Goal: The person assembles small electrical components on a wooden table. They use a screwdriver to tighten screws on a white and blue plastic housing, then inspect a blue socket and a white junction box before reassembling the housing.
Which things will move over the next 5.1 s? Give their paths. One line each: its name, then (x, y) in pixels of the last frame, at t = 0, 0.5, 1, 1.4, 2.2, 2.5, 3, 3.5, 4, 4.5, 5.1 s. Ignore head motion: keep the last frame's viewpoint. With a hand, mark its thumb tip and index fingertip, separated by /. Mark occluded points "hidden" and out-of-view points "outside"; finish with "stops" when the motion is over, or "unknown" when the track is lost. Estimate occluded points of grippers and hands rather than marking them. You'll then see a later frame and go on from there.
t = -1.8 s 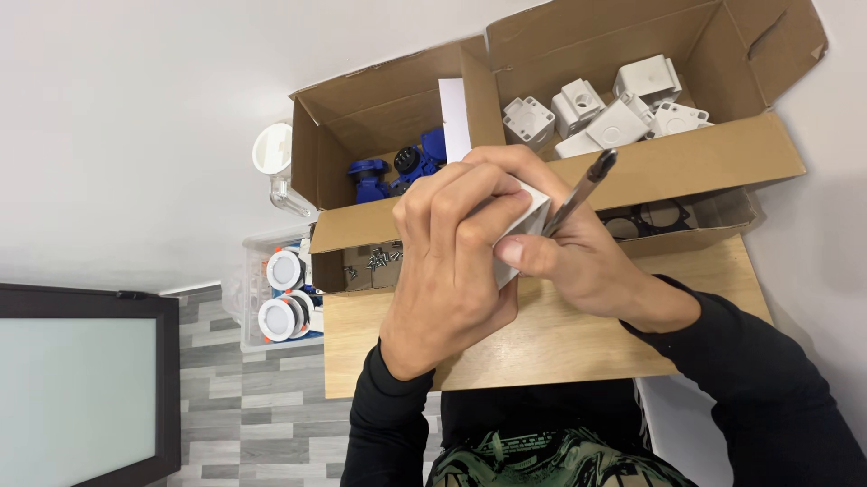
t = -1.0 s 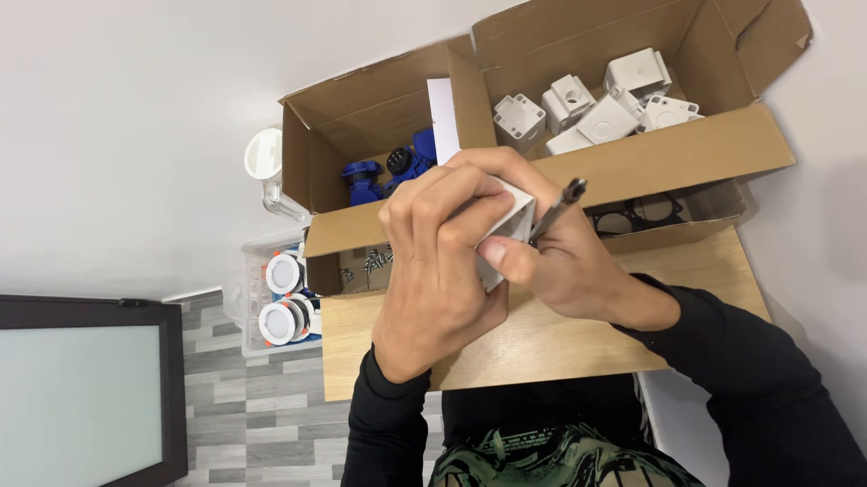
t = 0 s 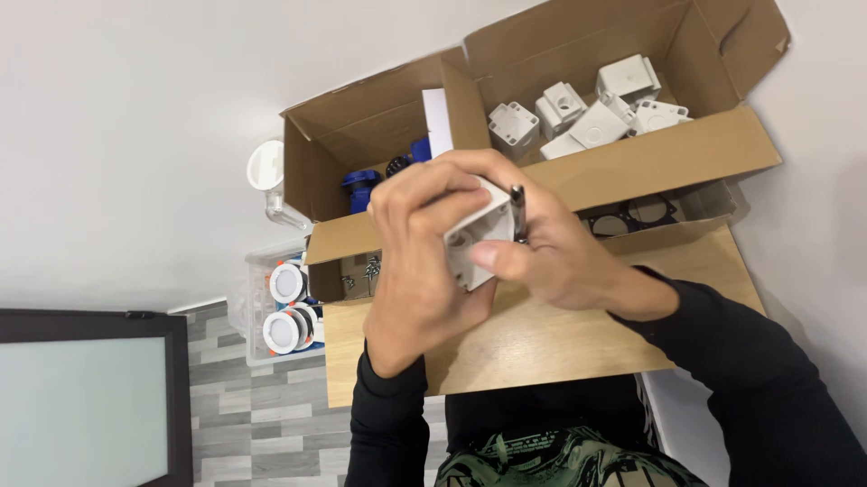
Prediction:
white junction box: (481, 234) (444, 248) (451, 259) (461, 268) (466, 271) (466, 270) (464, 264) (478, 239) (441, 263) (443, 263) (453, 251)
orange-handled screwdriver: (520, 227) (649, 186) (652, 190) (657, 194) (641, 206) (639, 207) (642, 211) (652, 198) (647, 220) (620, 264) (569, 298)
left hand: (493, 230)/(475, 196) (474, 266)/(436, 207) (483, 282)/(444, 217) (510, 308)/(444, 225) (531, 335)/(445, 221) (535, 335)/(445, 219) (535, 312)/(431, 220) (525, 304)/(435, 189) (494, 326)/(383, 230) (492, 320)/(381, 242) (482, 279)/(393, 248)
right hand: (471, 248)/(431, 175) (583, 177)/(555, 180) (547, 212)/(542, 203) (546, 230)/(543, 212) (550, 214)/(542, 195) (543, 219)/(537, 198) (537, 227)/(522, 207) (548, 202)/(531, 171) (540, 215)/(519, 170) (513, 260)/(507, 176) (471, 295)/(468, 192)

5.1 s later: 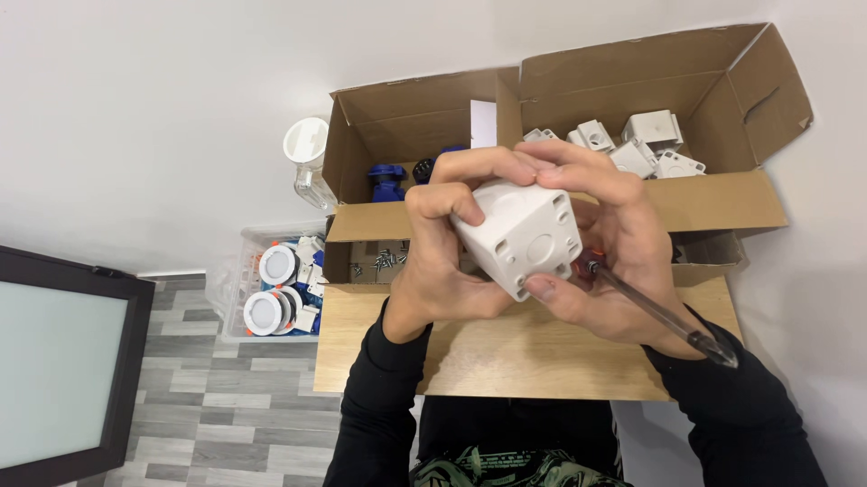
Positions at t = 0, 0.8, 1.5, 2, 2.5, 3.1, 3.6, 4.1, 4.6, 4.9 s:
white junction box: (519, 238) (520, 238) (524, 186) (592, 114) (632, 193) stops
orange-handled screwdriver: (630, 294) (638, 283) (585, 238) (631, 115) (703, 105) (720, 249) (607, 384) (692, 438) (632, 386) (626, 364)
left hand: (545, 266)/(471, 222) (548, 262)/(473, 223) (549, 209)/(506, 167) (537, 167)/(497, 138) (517, 178)/(477, 159) (345, 206)/(324, 204) (380, 242)/(364, 232) (370, 255)/(359, 238) (279, 303)/(262, 293) (288, 317)/(250, 311)
right hand: (531, 281)/(550, 184) (533, 283)/(557, 182) (516, 237)/(543, 138) (595, 137)/(604, 88) (608, 117)/(617, 97) (689, 264)/(667, 220) (591, 389)/(577, 365) (655, 410)/(651, 408) (603, 375)/(593, 368) (602, 355)/(582, 350)

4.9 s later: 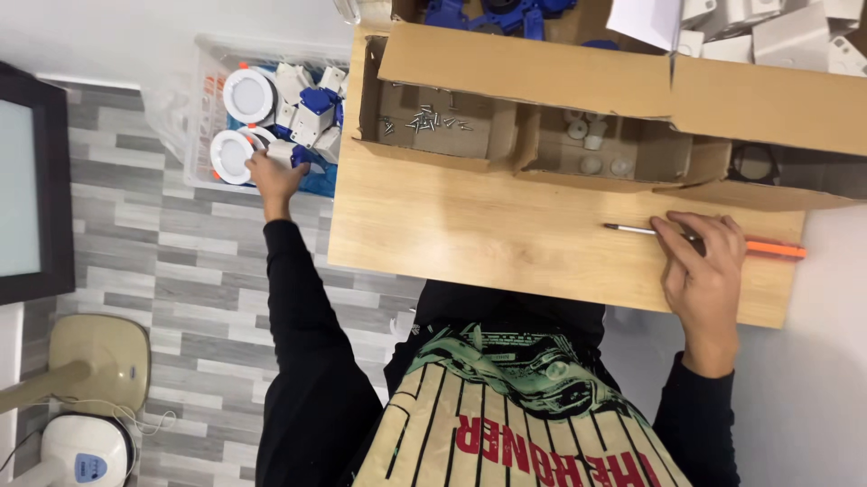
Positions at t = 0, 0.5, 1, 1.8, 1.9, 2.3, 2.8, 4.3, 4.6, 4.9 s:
orange-handled screwdriver: (704, 239) (697, 227) stops
white and blue socket housing: (287, 156) (295, 200) (540, 225) (555, 229) (554, 231) (556, 227) (557, 230) stops
white threaded plastic cap: hidden hidden (533, 216) (545, 225) (546, 227) (546, 222) (548, 221) (531, 217) (509, 200) (477, 208)
left hand: (307, 163)/(265, 150) (323, 216)/(272, 185) (566, 254)/(545, 197) (560, 233)/(561, 214) (566, 236)/(552, 214) (549, 233)/(562, 208) (544, 229)/(558, 212) (541, 227)/(531, 216) (505, 201)/(523, 184) (463, 178)/(494, 222)
right hand: (675, 231)/(656, 223) (662, 229)/(666, 213) (536, 256)/(561, 199) (543, 244)/(561, 201) (543, 245)/(562, 203) (544, 244)/(562, 203) (542, 245)/(560, 204) (545, 248)/(563, 206) stops

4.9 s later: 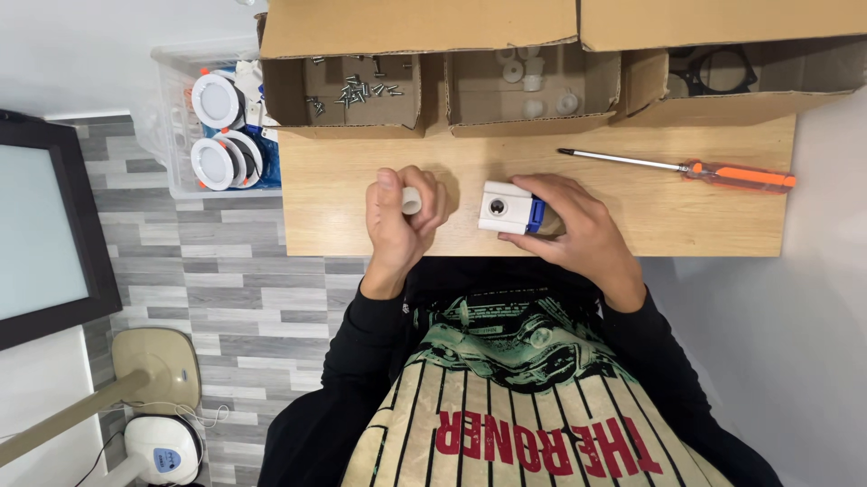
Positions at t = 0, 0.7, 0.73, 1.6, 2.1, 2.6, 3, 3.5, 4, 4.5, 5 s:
orange-handled screwdriver: (679, 168) (679, 168) (679, 168) (679, 168) (679, 168) (676, 168) (677, 168) (665, 216) (641, 223) (637, 224) (633, 226)
white and blue socket housing: (511, 210) (510, 209) (509, 209) (510, 209) (509, 209) (511, 209) (513, 211) (485, 187) stops
white threaded plastic cap: (410, 200) (415, 220) (414, 226) (437, 172) (467, 89) hidden hidden hidden hidden hidden hidden
left hand: (386, 168)/(435, 212) (401, 209)/(432, 210) (396, 210)/(433, 220) (429, 159)/(453, 149) (457, 97)/(492, 111) (518, 219)/(524, 204) (535, 233)/(539, 209) (510, 206)/(518, 184) stops
right hand: (505, 230)/(515, 179) (506, 235)/(516, 183) (506, 235)/(516, 183) (504, 236)/(517, 182) (503, 239)/(517, 181) (681, 187)/(710, 165) (718, 186)/(729, 165) (734, 233)/(750, 218) (715, 231)/(719, 219) (708, 220)/(702, 218) (694, 235)/(693, 218)

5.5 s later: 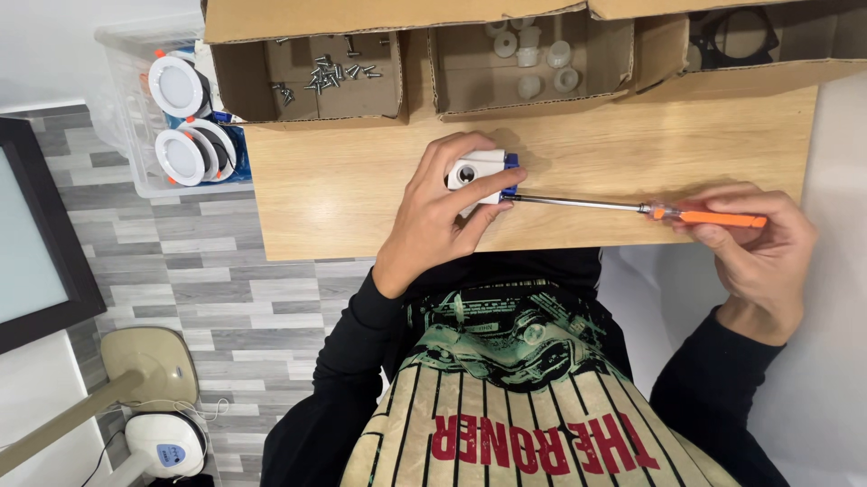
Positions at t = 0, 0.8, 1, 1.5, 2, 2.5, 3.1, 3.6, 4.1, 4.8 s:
right hand: (699, 232)/(717, 206) (702, 227)/(717, 204) (698, 230)/(727, 211) (703, 217)/(696, 211) (703, 220)/(708, 207) (700, 221)/(705, 209) (708, 201)/(697, 203) (697, 233)/(715, 206) (694, 222)/(706, 207) (705, 210)/(704, 193)

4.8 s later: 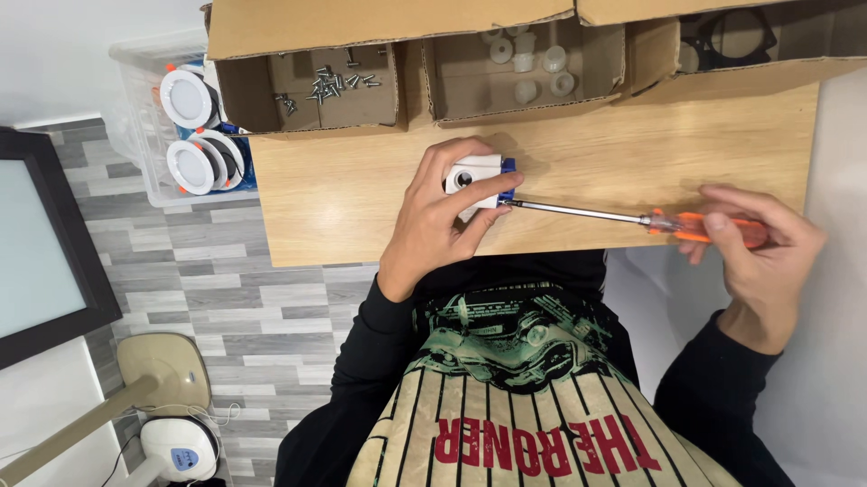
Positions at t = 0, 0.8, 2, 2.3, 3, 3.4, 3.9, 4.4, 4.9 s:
orange-handled screwdriver: (642, 219) (646, 218) (646, 218) (646, 219) (661, 221) (685, 211) (679, 214) (674, 223) (650, 221)
white and blue socket housing: (481, 183) (482, 184) (483, 182) (483, 183) (480, 182) (481, 186) (482, 186) (481, 210) (482, 209)
left hand: (512, 203)/(518, 177) (513, 203)/(521, 177) (513, 202)/(521, 177) (513, 202)/(521, 177) (511, 209)/(506, 205) (362, 102)/(325, 120) (519, 218)/(490, 152) (522, 244)/(494, 210) (517, 235)/(503, 199)
right hand: (707, 211)/(705, 193) (711, 209)/(711, 201) (713, 227)/(708, 195) (700, 236)/(713, 222) (717, 241)/(736, 232) (748, 238)/(759, 220) (762, 236)/(771, 214) (767, 229)/(771, 218) (742, 222)/(741, 213)

